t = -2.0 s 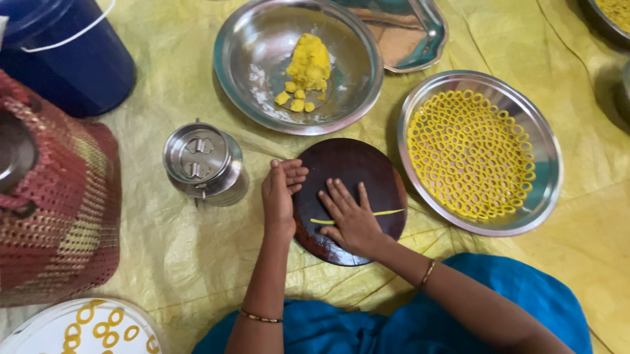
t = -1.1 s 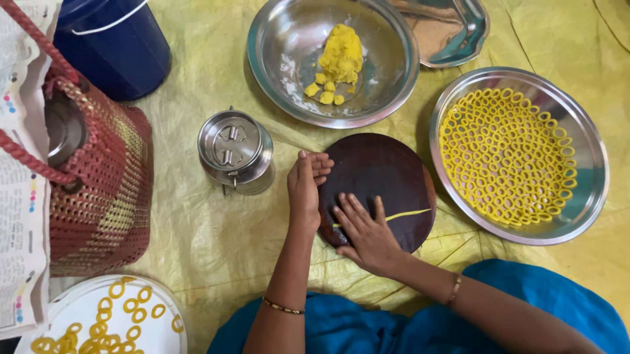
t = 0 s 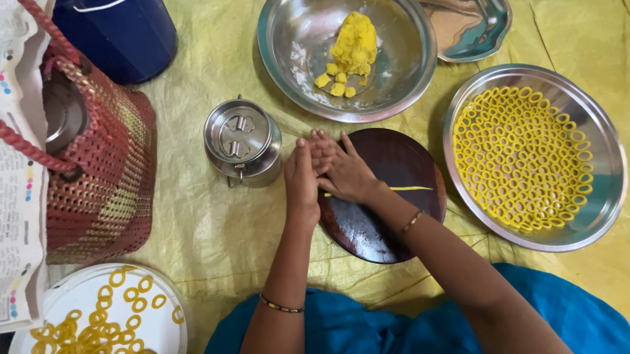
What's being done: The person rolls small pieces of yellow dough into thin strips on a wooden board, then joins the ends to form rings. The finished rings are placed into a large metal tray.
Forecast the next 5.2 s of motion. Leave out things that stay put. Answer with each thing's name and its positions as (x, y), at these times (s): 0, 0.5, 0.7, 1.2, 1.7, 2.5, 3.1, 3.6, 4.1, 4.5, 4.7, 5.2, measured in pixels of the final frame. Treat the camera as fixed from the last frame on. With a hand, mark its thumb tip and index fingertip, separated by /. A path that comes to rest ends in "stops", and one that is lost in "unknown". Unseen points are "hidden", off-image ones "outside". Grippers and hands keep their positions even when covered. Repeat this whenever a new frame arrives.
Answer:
thin yellow dough strip: (378, 190) (374, 222) (371, 198) (375, 216) (373, 188) (372, 199) (374, 218) (373, 183) (373, 213) (374, 202) (375, 198) (372, 213)
left hand: (300, 141)/(325, 146) (296, 140)/(317, 140) (296, 142)/(318, 141) (303, 141)/(328, 142) (305, 142)/(327, 143) (312, 143)/(332, 146) (317, 146)/(335, 150) (328, 151)/(342, 158) (342, 156)/(337, 168) stops
right hand: (310, 184)/(307, 149) (325, 276)/(311, 235) (312, 209)/(308, 185) (318, 260)/(309, 218) (321, 174)/(324, 139) (336, 194)/(340, 159) (344, 248)/(340, 205) (353, 160)/(361, 127) (365, 217)/(371, 178) (394, 166)/(407, 133) (394, 163)/(407, 131) (353, 216)/(356, 178)

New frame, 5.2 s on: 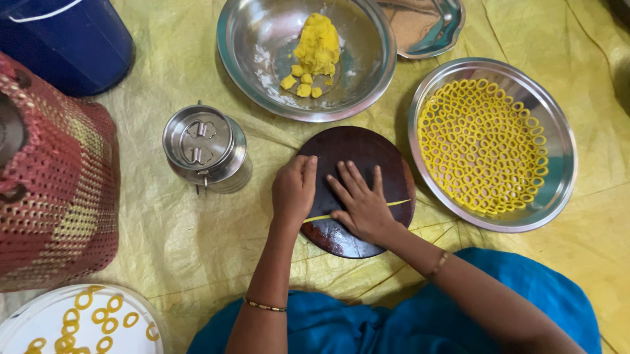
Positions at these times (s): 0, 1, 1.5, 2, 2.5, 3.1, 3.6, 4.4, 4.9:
thin yellow dough strip: (349, 210) (355, 199) (353, 205) (349, 179) (350, 214) (347, 198) (348, 182) (347, 188) (350, 217)
left hand: (313, 157)/(313, 167) (305, 153)/(304, 165) (293, 149)/(299, 161) (288, 148)/(293, 149) (289, 149)/(294, 151) (282, 148)/(294, 151) stops
right hand: (331, 214)/(331, 176) (307, 185)/(309, 152) (295, 229)/(299, 191) (289, 171)/(289, 137) (286, 240)/(285, 203) (283, 224)/(275, 191) (276, 176)/(269, 140) (304, 169)/(309, 136) (313, 253)/(308, 210)

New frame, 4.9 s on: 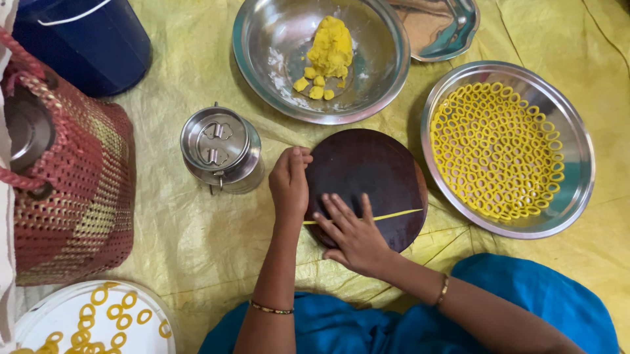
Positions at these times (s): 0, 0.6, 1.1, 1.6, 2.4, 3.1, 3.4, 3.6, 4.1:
thin yellow dough strip: (359, 219) (358, 183) (360, 206) (362, 193) (360, 183) (347, 211) (340, 209) (333, 195) (332, 206)
left hand: (295, 150)/(308, 152) (299, 150)/(313, 158) (302, 151)/(314, 157) (303, 150)/(315, 157) (302, 154)/(314, 159) (402, 239)/(384, 200) (406, 230)/(383, 193) (397, 204)/(373, 171) (399, 228)/(375, 193)
right hand: (322, 255)/(318, 211) (334, 162)/(338, 131) (337, 214)/(335, 177) (349, 186)/(349, 153) (344, 165)/(347, 130) (416, 183)/(437, 153) (410, 180)/(424, 156) (414, 178)/(427, 153) (405, 173)/(421, 149)

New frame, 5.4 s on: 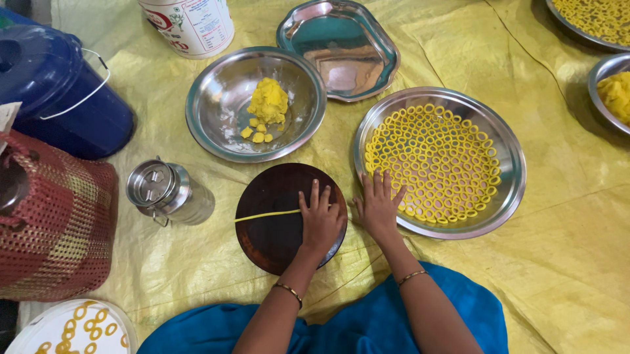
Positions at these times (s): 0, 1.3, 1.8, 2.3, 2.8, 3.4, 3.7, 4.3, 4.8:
thin yellow dough strip: (290, 211) (285, 213) (285, 213) (285, 222) (286, 223) (286, 224) (285, 216) (288, 225) (288, 221)
left hand: (344, 216)/(335, 211) (332, 208)/(330, 202) (344, 222)/(326, 194) (351, 237)/(330, 209) (358, 244)/(335, 214) (355, 246)/(331, 218) (347, 220)/(323, 192) (355, 240)/(327, 209) (348, 245)/(326, 214)

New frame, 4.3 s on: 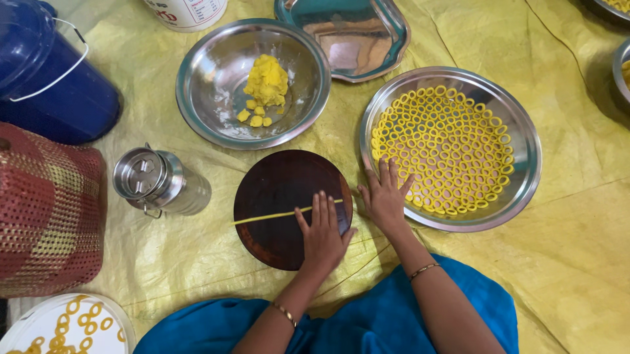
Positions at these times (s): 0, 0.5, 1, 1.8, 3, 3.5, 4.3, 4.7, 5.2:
left hand: (357, 228)/(328, 197) (350, 234)/(328, 202) (331, 198)/(310, 167) (338, 215)/(324, 179) (368, 190)/(355, 155) (371, 202)/(356, 166) (318, 209)/(314, 192) (324, 211)/(322, 204) (325, 209)/(324, 205)
right hand: (361, 187)/(370, 170) (361, 186)/(369, 170) (362, 189)/(369, 172) (363, 189)/(369, 169) (380, 180)/(388, 162) (382, 177)/(390, 159) (356, 199)/(352, 185) (359, 204)/(359, 196) (359, 197)/(356, 191)

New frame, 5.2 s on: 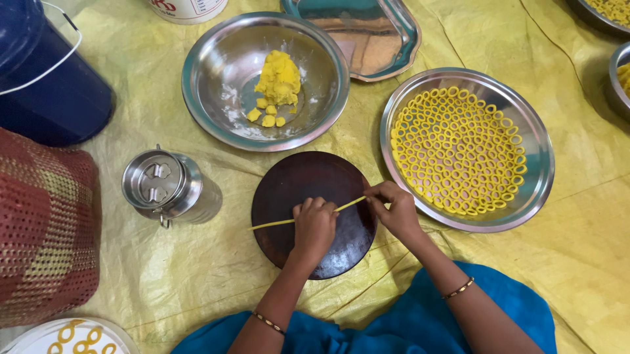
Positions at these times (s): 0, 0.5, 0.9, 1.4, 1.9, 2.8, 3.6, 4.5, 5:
thin yellow dough strip: (309, 216) (304, 222) (303, 222) (302, 223) (298, 224) stops
small yellow dough ring: hidden hidden (347, 201) (350, 205) (342, 212) (354, 208) (349, 213) (340, 212) (333, 199)
left hand: (336, 213)/(335, 208) (340, 203)/(342, 204) (344, 205)/(344, 203) (346, 209)/(346, 206) (337, 211)/(340, 212) (337, 215)/(330, 194) (346, 213)/(341, 209) (336, 206)/(343, 209) (334, 207)/(339, 197)
right hand: (370, 199)/(368, 193) (359, 208)/(356, 202) (356, 208)/(359, 187) (354, 208)/(361, 187) (351, 210)/(345, 195) (357, 209)/(357, 187) (356, 209)/(355, 186) (361, 201)/(362, 179) (366, 196)/(366, 181)

